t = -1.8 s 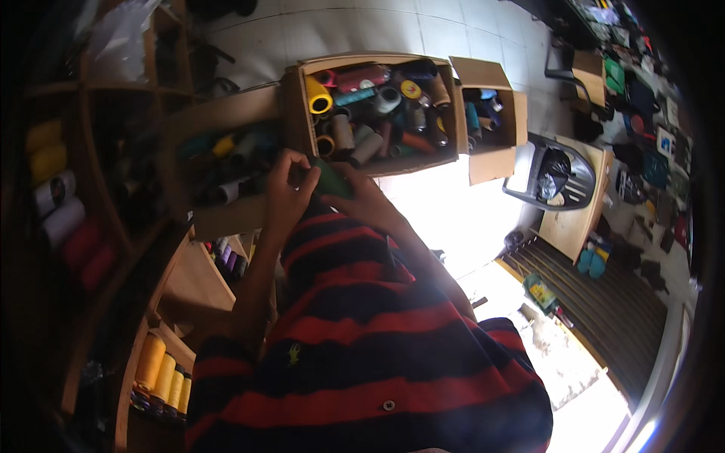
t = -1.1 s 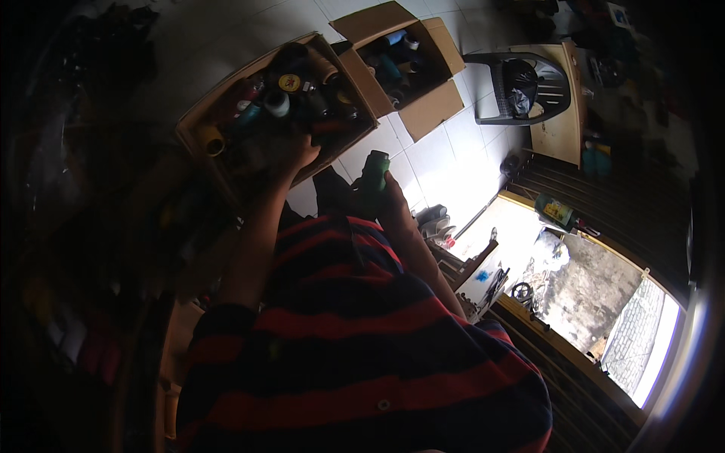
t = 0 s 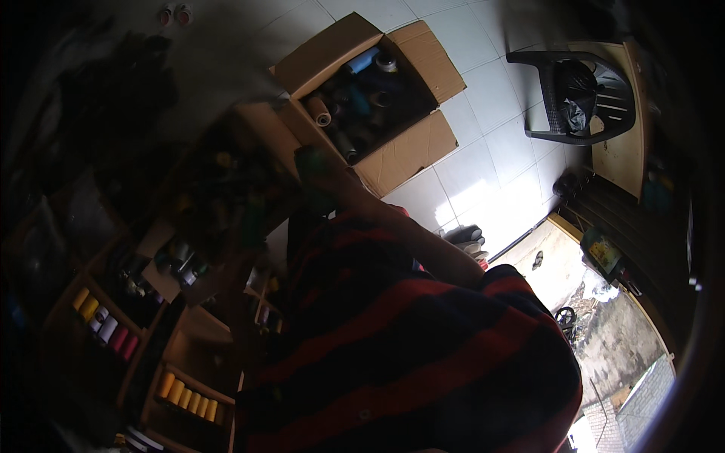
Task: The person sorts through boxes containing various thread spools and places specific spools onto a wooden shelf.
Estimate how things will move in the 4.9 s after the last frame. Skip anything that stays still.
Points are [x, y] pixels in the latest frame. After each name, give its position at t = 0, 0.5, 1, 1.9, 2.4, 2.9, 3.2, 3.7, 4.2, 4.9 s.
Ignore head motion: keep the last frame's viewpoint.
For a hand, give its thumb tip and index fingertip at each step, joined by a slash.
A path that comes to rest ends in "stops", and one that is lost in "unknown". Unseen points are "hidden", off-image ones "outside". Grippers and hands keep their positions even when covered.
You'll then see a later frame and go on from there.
dark green thread spool: [314, 172] [316, 162] [315, 163] [294, 172] [270, 261] [268, 290] [247, 301] [248, 306] [256, 307] [264, 302]
green thread spool with yellow core: [254, 217] [286, 163] [286, 162] [264, 178] [250, 273] [254, 302] [236, 309] [238, 314] [244, 319] [251, 317]
left hand: [254, 247]/[252, 235] [297, 183]/[298, 169] [300, 181]/[305, 169] [278, 194]/[282, 179] [259, 279]/[259, 266] [261, 308]/[264, 290] [242, 315]/[246, 298] [242, 320]/[243, 304] [245, 324]/[249, 307] [253, 321]/[257, 303]
right hand: [309, 182]/[304, 167] [345, 110]/[349, 90] [345, 118]/[344, 94] [370, 113]/[369, 102] [275, 165]/[262, 155] [250, 200]/[246, 177] [249, 155]/[245, 127] [254, 190]/[247, 172] [241, 170]/[253, 134] [263, 215]/[257, 191]

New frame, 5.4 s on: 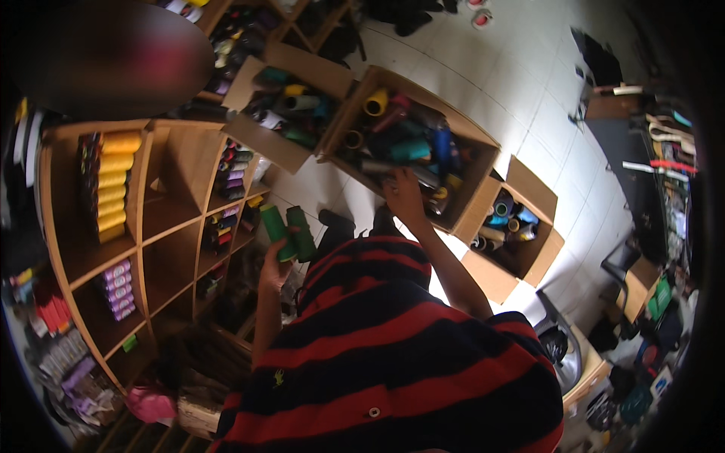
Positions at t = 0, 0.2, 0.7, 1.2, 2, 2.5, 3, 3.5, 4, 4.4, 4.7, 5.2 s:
dark green thread spool: [300, 233] [282, 232] [251, 242] [241, 243] [242, 241] [247, 249] [253, 252] [255, 257] [258, 255] [247, 246] [240, 253] [218, 305]
green thread spool with yellow core: [278, 232] [260, 232] [233, 244] [221, 250] [224, 251] [230, 259] [237, 262] [239, 265] [241, 264] [231, 256] [227, 267] [214, 320]
left hand: [282, 240]/[294, 230] [265, 241]/[278, 229] [236, 249]/[248, 239] [222, 253]/[237, 242] [224, 254]/[239, 243] [230, 261]/[243, 250] [236, 265]/[250, 254] [239, 268]/[252, 256] [241, 266]/[254, 255] [231, 259]/[243, 246] [227, 270]/[238, 253] [217, 325]/[218, 303]
right hand: [385, 184]/[390, 173] [358, 182]/[359, 170] [310, 144]/[301, 133] [295, 127]/[280, 117] [290, 105]/[287, 86] [283, 113]/[275, 101] [307, 119]/[307, 111] [315, 92]/[320, 91] [310, 103]/[313, 106] [311, 118]/[308, 113] [313, 142]/[312, 124] [228, 182]/[228, 170]

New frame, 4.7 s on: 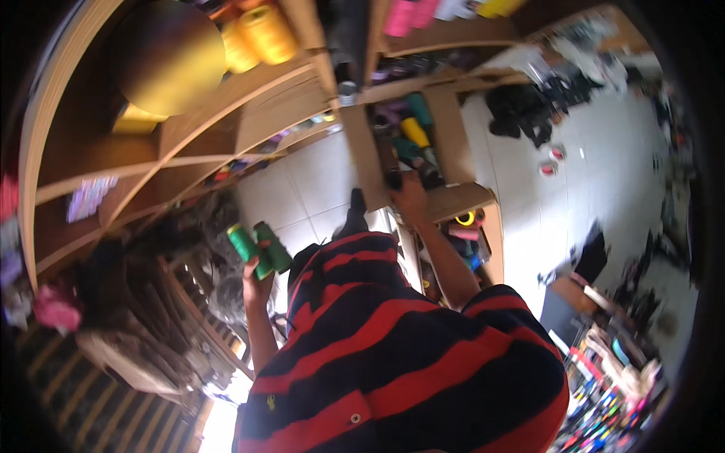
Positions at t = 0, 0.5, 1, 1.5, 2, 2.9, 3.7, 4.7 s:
dark green thread spool: [273, 247] [219, 284] [129, 326] [72, 307] [79, 276] [75, 267] [83, 149] [70, 182]
green thread spool with yellow core: [249, 250] [203, 289] [125, 328] [66, 309] [66, 267] [61, 276] [63, 270] [72, 170]
sea green thread spool: hidden [310, 188] [125, 317] [69, 245] [67, 189] [50, 237] stops
left hand: [252, 258]/[267, 241] [204, 303]/[215, 279] [127, 346]/[125, 319] [67, 322]/[66, 303] [66, 280]/[73, 264] [61, 288]/[66, 274] [63, 284]/[69, 270] [82, 277]/[72, 261]
right hand: [395, 188]/[406, 173] [342, 200]/[341, 176] [144, 304]/[132, 275] [81, 241]/[77, 227] [77, 186]/[74, 173] [79, 265]/[79, 248] [87, 165]/[81, 146] [77, 180]/[73, 172]

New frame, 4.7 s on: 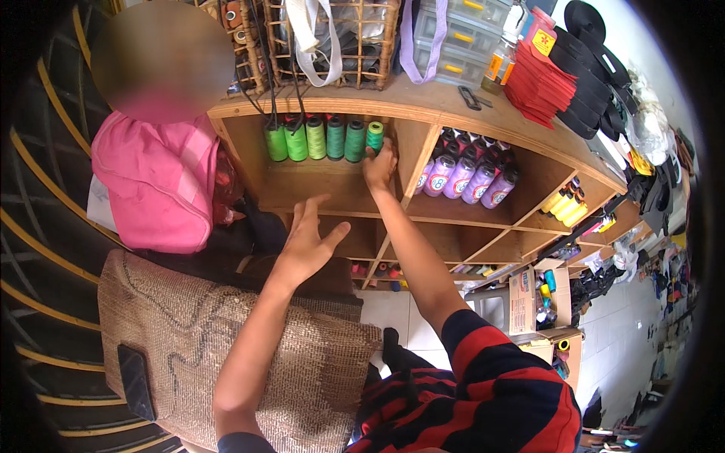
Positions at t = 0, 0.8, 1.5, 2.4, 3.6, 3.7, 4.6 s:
dark green thread spool: [355, 140] [352, 141] [376, 155] [367, 154] [374, 143] [375, 142] [364, 140]
green thread spool with yellow core: [374, 138] [341, 138] stops
left hand: [346, 227]/[326, 196] [352, 236]/[341, 211] [354, 243]/[346, 223] [368, 255]/[361, 242] [369, 267]/[362, 254] [368, 268]/[361, 255] [364, 275]/[356, 267]
right hand: [370, 150]/[379, 140] [359, 144]/[368, 121] [368, 159]/[380, 148] [359, 148]/[375, 135] [362, 142]/[388, 134] [362, 139]/[386, 132] [278, 141]/[274, 122]

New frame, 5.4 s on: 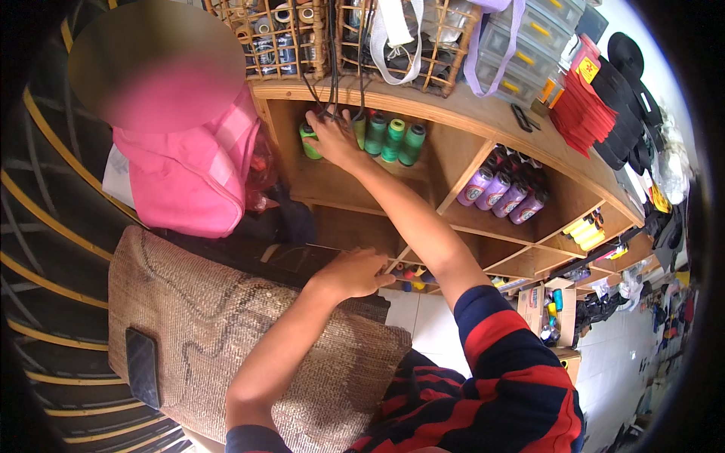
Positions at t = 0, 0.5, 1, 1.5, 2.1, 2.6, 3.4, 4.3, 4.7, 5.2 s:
green thread spool with yellow core: [393, 140] [393, 140] [393, 140] [393, 140] [393, 140] [393, 140] hidden [380, 142] [378, 135] [382, 140]
lime green thread spool: [310, 140] [388, 170] stops
lime green thread spool: [334, 132] [334, 132] [334, 132] [333, 133] [331, 133] [317, 128] [315, 131] [312, 139] [311, 142] [310, 131]
pale green thread spool: [359, 130] [359, 130] [359, 130] [359, 130] [359, 130] [336, 141] [338, 133] stops
left hand: [392, 279]/[384, 268] [392, 279]/[381, 267] [391, 280]/[380, 268] [310, 168]/[319, 172] [311, 133]/[318, 136] [315, 136]/[321, 139] [326, 153]/[329, 157] [337, 133]/[338, 105] [322, 126]/[323, 107] [355, 124]/[351, 104]
right hand: [308, 140]/[311, 119] [384, 161]/[399, 144] [382, 149]/[390, 134] [341, 122]/[334, 108] [332, 125]/[330, 107] [313, 117]/[311, 106] [379, 125]/[376, 106] [366, 121]/[367, 105] [369, 127]/[373, 107] [402, 131]/[413, 116]

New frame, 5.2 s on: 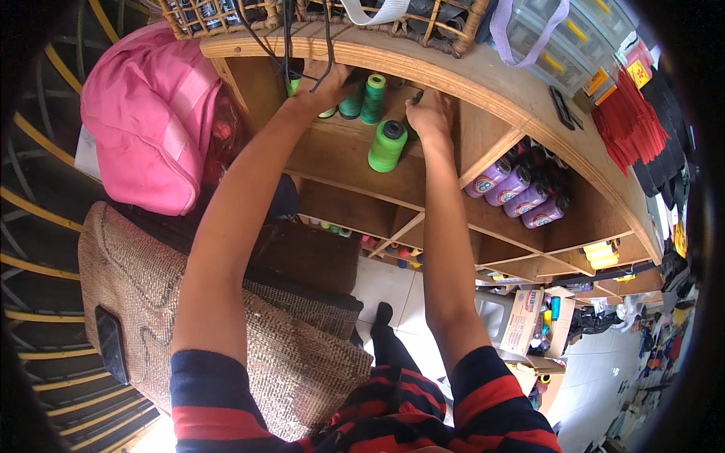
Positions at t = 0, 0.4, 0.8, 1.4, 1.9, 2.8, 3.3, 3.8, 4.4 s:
dark green thread spool: [417, 102] [397, 100] [405, 110] [405, 110] [405, 110] [405, 110] [405, 110] hidden hidden
lime green thread spool: [386, 146] [386, 146] [385, 146] [423, 118] [419, 115] [461, 138] [461, 138] hidden hidden
left hand: [351, 85]/[349, 62] [348, 89]/[342, 71] [398, 105]/[392, 77] [392, 102]/[392, 76] [388, 110]/[391, 80] [327, 143]/[348, 120] [408, 267]/[400, 237] [508, 365]/[511, 366] [525, 329]/[528, 328]
right hand: [407, 98]/[423, 82] [396, 93]/[411, 74] [383, 136]/[409, 127] [404, 126]/[429, 120] [400, 127]/[434, 117] [391, 215]/[396, 194] [454, 363]/[458, 357] [479, 418]/[482, 415] [474, 433]/[473, 432]

